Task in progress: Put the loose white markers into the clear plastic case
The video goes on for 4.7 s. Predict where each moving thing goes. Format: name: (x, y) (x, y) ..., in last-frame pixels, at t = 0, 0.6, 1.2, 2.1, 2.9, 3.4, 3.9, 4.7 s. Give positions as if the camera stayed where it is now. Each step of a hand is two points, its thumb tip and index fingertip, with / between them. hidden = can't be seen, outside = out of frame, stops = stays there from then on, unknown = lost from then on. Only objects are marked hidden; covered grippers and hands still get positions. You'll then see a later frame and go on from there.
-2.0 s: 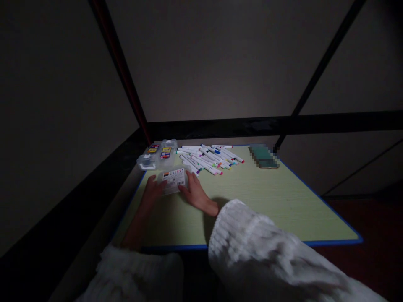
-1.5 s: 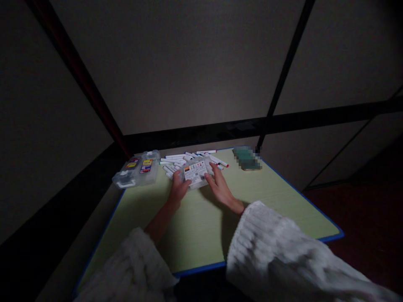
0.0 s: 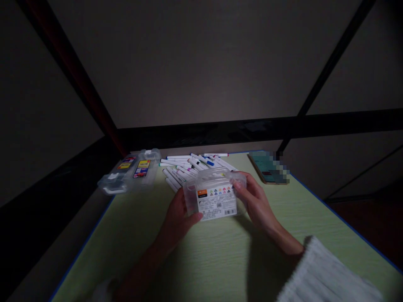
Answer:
clear plastic case with white label: (215, 197) (212, 214) (210, 214) (208, 216) (213, 206) (214, 209) (216, 211) (209, 185)
left hand: (205, 215)/(196, 189) (190, 194)/(191, 200) (189, 192)/(187, 200) (176, 189)/(179, 203) (201, 199)/(193, 199) (201, 201)/(194, 201) (202, 203)/(195, 199) (194, 192)/(185, 186)
right hand: (234, 182)/(232, 177) (226, 189)/(223, 190) (228, 193)/(224, 190) (225, 214)/(221, 200) (235, 188)/(227, 182) (237, 189)/(231, 190) (247, 175)/(233, 188) (234, 192)/(230, 177)

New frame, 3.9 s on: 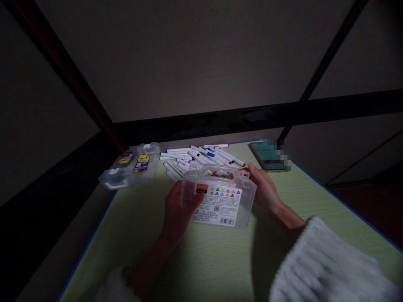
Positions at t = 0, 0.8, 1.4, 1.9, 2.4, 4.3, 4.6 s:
clear plastic case with white label: (218, 200) (210, 175) (201, 185) (198, 192) (201, 183) (207, 181) (212, 183)
left hand: (203, 193)/(196, 190) (195, 182)/(185, 178) (199, 186)/(183, 178) (200, 186)/(179, 174) (197, 187)/(179, 172) (181, 185)/(181, 169) (180, 184)/(173, 168)
right hand: (248, 163)/(234, 177) (235, 181)/(230, 166) (225, 204)/(215, 179) (226, 215)/(205, 185) (233, 189)/(212, 176) (244, 166)/(245, 157) (247, 163)/(245, 156)

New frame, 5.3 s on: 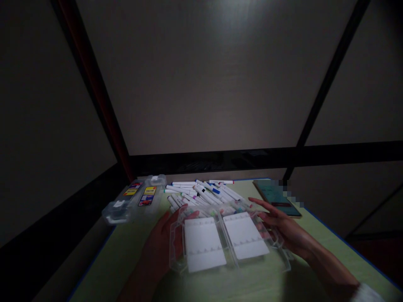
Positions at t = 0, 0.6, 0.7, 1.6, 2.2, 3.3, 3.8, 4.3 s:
clear plastic case with white label: (225, 240) (223, 266) (222, 267) (223, 277) (224, 267) (225, 268) (225, 268) (222, 270)
left hand: (179, 209)/(190, 207) (190, 225)/(187, 227) (189, 227)/(186, 229) (184, 235)/(187, 236) (182, 233)/(184, 235) (185, 233)/(191, 224) (182, 222)/(184, 221) (181, 225)/(188, 222)
right hand: (256, 216)/(251, 199) (252, 223)/(253, 223) (252, 226)/(253, 226) (250, 234)/(250, 235) (251, 226)/(250, 229) (251, 224)/(250, 230) (252, 225)/(250, 230) (254, 230)/(250, 233)

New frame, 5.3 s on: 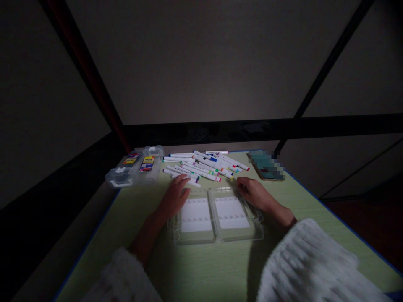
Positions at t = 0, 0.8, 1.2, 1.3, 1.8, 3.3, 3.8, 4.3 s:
white marker: (186, 182) (187, 183) (190, 187) (190, 187) (191, 179) (211, 187) stops
left hand: (187, 189)/(191, 179) (176, 186)/(181, 178) (179, 189)/(181, 187) (179, 189)/(181, 188) (183, 181)/(184, 181) (202, 189)/(200, 186) (195, 183)/(192, 180) (195, 184)/(194, 184)
right hand: (241, 188)/(239, 191) (240, 189)/(239, 191) (240, 189)/(238, 191) (240, 189)/(238, 191) (240, 188)/(238, 191) (230, 185)/(229, 186) (230, 186)/(230, 186) (231, 184)/(232, 187)

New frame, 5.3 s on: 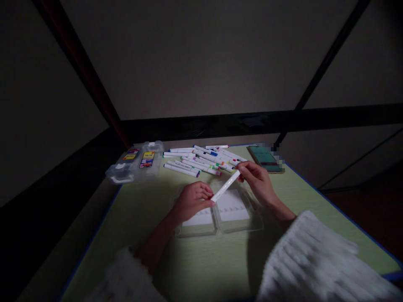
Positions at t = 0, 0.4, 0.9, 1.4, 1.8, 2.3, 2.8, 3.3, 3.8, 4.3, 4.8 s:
white marker: (226, 186) (213, 188) (208, 190) (197, 183) (193, 183) (194, 186) (198, 188) (196, 194) (192, 197) (188, 199) (188, 202)
left hand: (217, 206)/(211, 195) (215, 207)/(203, 199) (213, 199)/(202, 192) (205, 194)/(189, 166) (203, 192)/(182, 164) (205, 195)/(188, 168) (205, 190)/(195, 166) (195, 178)/(194, 174) (191, 181)/(189, 179) (185, 176)/(184, 184) (186, 182)/(185, 187)
right hand: (238, 167)/(236, 171) (220, 172)/(217, 172) (211, 187)/(212, 167) (200, 216)/(204, 215) (203, 212)/(205, 215) (203, 213)/(203, 214) (202, 217)/(204, 217) (202, 227)/(196, 221) (195, 226)/(195, 222) (188, 234)/(189, 227) (188, 236)/(191, 232)

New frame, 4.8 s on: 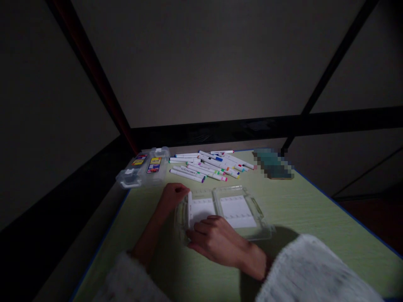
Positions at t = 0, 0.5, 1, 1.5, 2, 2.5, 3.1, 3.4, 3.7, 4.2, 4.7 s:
left hand: (189, 190)/(188, 195) (189, 192)/(189, 194) (187, 194)/(188, 197) (187, 195)/(189, 197) stops
right hand: (189, 245)/(192, 241) (190, 244)/(193, 243) (190, 244)/(191, 244) (190, 243)/(187, 241) (192, 244)/(189, 243) (194, 251)/(183, 243) stops

